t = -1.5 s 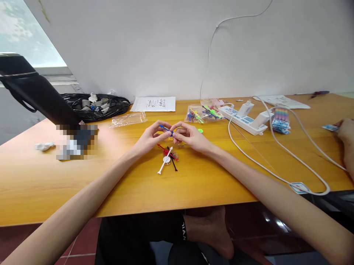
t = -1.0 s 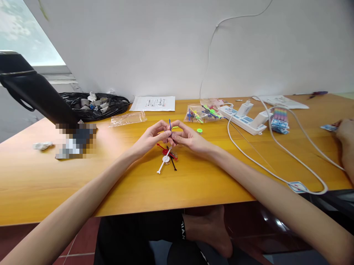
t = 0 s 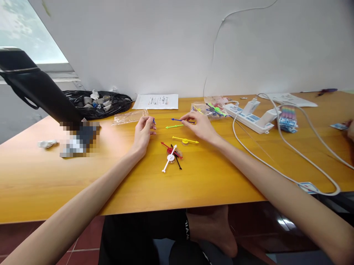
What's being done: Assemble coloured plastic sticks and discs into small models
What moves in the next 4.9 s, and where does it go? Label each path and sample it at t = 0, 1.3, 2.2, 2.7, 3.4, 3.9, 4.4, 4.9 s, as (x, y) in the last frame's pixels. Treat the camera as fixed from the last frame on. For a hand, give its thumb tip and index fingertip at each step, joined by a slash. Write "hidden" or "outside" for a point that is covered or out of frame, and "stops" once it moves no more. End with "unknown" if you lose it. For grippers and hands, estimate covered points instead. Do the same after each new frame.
blue plastic disc: (153, 121) (190, 120) (196, 126) hidden hidden hidden (198, 126) (198, 126)
yellow plastic arrow stick: (185, 140) (185, 140) (187, 142) (173, 127) (172, 123) (175, 123) (175, 127) (178, 129)
yellow plastic disc: (185, 141) (185, 141) (186, 142) (172, 128) (170, 124) (173, 124) (172, 128) (165, 128)
left hand: (154, 118)/(154, 120) (177, 140)/(177, 138) (177, 141)/(178, 140) (171, 129)/(170, 126) (173, 129)/(173, 123) (175, 130)/(176, 128) (175, 131)/(175, 133) (167, 129)/(168, 132)
right hand: (183, 122)/(181, 122) (187, 123)/(186, 118) (195, 127)/(195, 124) (180, 127)/(176, 130) (175, 129)/(174, 128) (176, 126)/(176, 124) (175, 129)/(175, 129) (175, 129)/(175, 129)

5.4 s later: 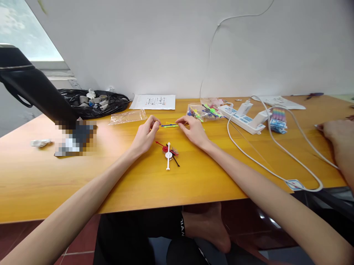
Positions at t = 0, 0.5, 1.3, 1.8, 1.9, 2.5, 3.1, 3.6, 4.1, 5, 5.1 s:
yellow plastic disc: hidden hidden (183, 119) (189, 130) stops
red plastic arrow stick: (166, 148) (166, 148) (166, 148) (166, 148) (168, 149) (165, 143) (157, 130) (167, 122) (170, 125) (175, 125) (176, 123)
red plastic disc: (165, 149) (165, 149) (165, 149) (165, 149) (166, 149) (164, 144) (155, 130) (168, 125) (168, 125) hidden hidden
left hand: (159, 123)/(161, 126) (163, 124)/(163, 126) (167, 133)/(169, 135) (171, 142)/(170, 146) (171, 142)/(170, 145) (168, 132)/(168, 129) (152, 118)/(149, 115) (166, 126)/(168, 122) (168, 128)/(170, 129) (164, 128)/(164, 132) (162, 125)/(163, 128)
right hand: (180, 124)/(176, 124) (177, 124)/(174, 122) (182, 123)/(180, 119) (185, 131)/(187, 125) (181, 130)/(181, 126) (169, 133)/(171, 141) (169, 129)/(163, 125) (171, 128)/(164, 121) (170, 133)/(168, 126) (173, 126)/(173, 130) (175, 122)/(173, 123)

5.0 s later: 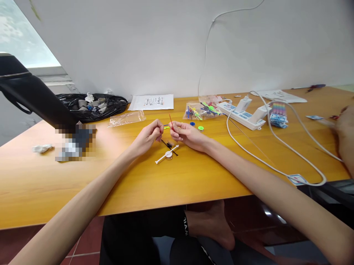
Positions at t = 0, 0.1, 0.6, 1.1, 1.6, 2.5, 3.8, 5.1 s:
red plastic disc: hidden hidden hidden hidden (168, 127) hidden (204, 124) (204, 124)
black plastic arrow stick: (169, 147) (169, 147) (169, 147) (169, 147) (169, 147) (170, 147) (166, 127) (169, 131)
black plastic disc: (169, 146) (169, 146) (169, 146) (169, 146) (169, 146) (169, 145) (164, 127) (167, 133)
left hand: (162, 128)/(163, 132) (160, 125)/(161, 128) (146, 118)/(147, 121) (151, 120)/(152, 123) (166, 127)/(165, 131) (170, 139)/(175, 141) (164, 125)/(161, 128) (167, 134)/(166, 137)
right hand: (171, 125)/(171, 130) (173, 122)/(171, 123) (174, 128)/(172, 128) (174, 130)/(172, 131) (167, 132)/(163, 126) (203, 117)/(208, 120) (170, 132)/(167, 133) (169, 130)/(168, 134)

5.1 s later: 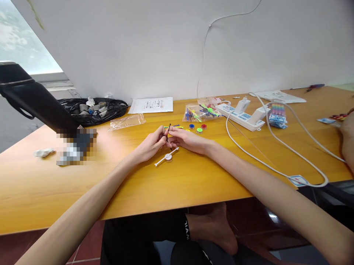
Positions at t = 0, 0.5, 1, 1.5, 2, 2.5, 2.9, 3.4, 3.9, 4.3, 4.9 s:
black plastic arrow stick: (168, 134) (172, 122) (172, 123) (170, 125) stops
black plastic disc: (166, 135) (161, 137) (164, 137) (163, 136) (180, 122) (197, 123) (209, 125) stops
white plastic arrow stick: (167, 156) (167, 156) (167, 156) (167, 156) (167, 156) (168, 153) (166, 140) (163, 132) (166, 132) (167, 131) (172, 133)
white plastic disc: (168, 156) (168, 156) (168, 156) (168, 156) (168, 156) (168, 155) (167, 139) (163, 133) (164, 132) (165, 132) hidden
left hand: (166, 136)/(165, 139) (168, 139)/(167, 140) (172, 140)/(169, 138) (163, 127)/(168, 142) (168, 134)/(173, 145) (176, 150)/(172, 154) (171, 135)/(169, 138) (165, 132)/(161, 132) (167, 132)/(170, 131) (168, 130)/(166, 134) (168, 133)/(167, 138)
right hand: (168, 133)/(167, 137) (175, 126)/(172, 124) (171, 126)/(166, 126) (161, 140)/(164, 135) (177, 124)/(183, 122) (204, 121)/(214, 123) (202, 109)/(207, 115) (164, 135)/(160, 130) (165, 132)/(160, 130) (167, 133)/(164, 128) (171, 134)/(170, 133)

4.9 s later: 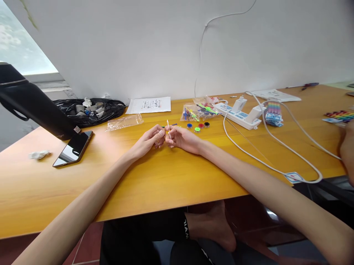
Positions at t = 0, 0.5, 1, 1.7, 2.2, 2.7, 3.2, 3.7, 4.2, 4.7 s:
white plastic arrow stick: (169, 132) (183, 114) (165, 129) (168, 128) stops
white plastic disc: hidden hidden hidden (165, 131) (193, 117) stops
left hand: (166, 132)/(165, 138) (155, 126)/(153, 127) (155, 124)/(152, 127) (159, 126)/(163, 135) (162, 129)/(164, 138) (164, 130)/(165, 139) (117, 147)/(119, 145) (79, 152)/(74, 148) (118, 153)/(108, 161) (150, 130)/(143, 133)
right hand: (169, 133)/(168, 133) (179, 116)/(181, 115) (170, 125)/(167, 121) (163, 135)/(162, 131) (191, 118)/(190, 114) (194, 120)/(192, 120) (193, 116)/(192, 117) (178, 121)/(175, 124) (168, 140)/(171, 143) (167, 144)/(175, 148)

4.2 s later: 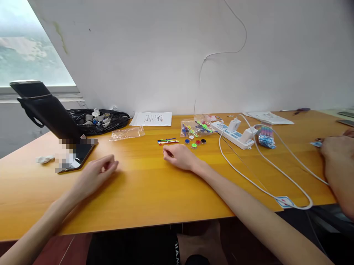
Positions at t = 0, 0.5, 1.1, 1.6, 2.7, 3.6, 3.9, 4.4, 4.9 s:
left hand: (118, 163)/(107, 170) (150, 143)/(143, 146) (151, 149)/(148, 152) stops
right hand: (166, 154)/(167, 158) (164, 158)/(172, 162) (164, 158)/(171, 163) (162, 157)/(170, 162) (164, 159)/(172, 163) (166, 157)/(173, 161) (168, 155)/(171, 158) (194, 137)/(190, 136) (192, 136)/(190, 136)

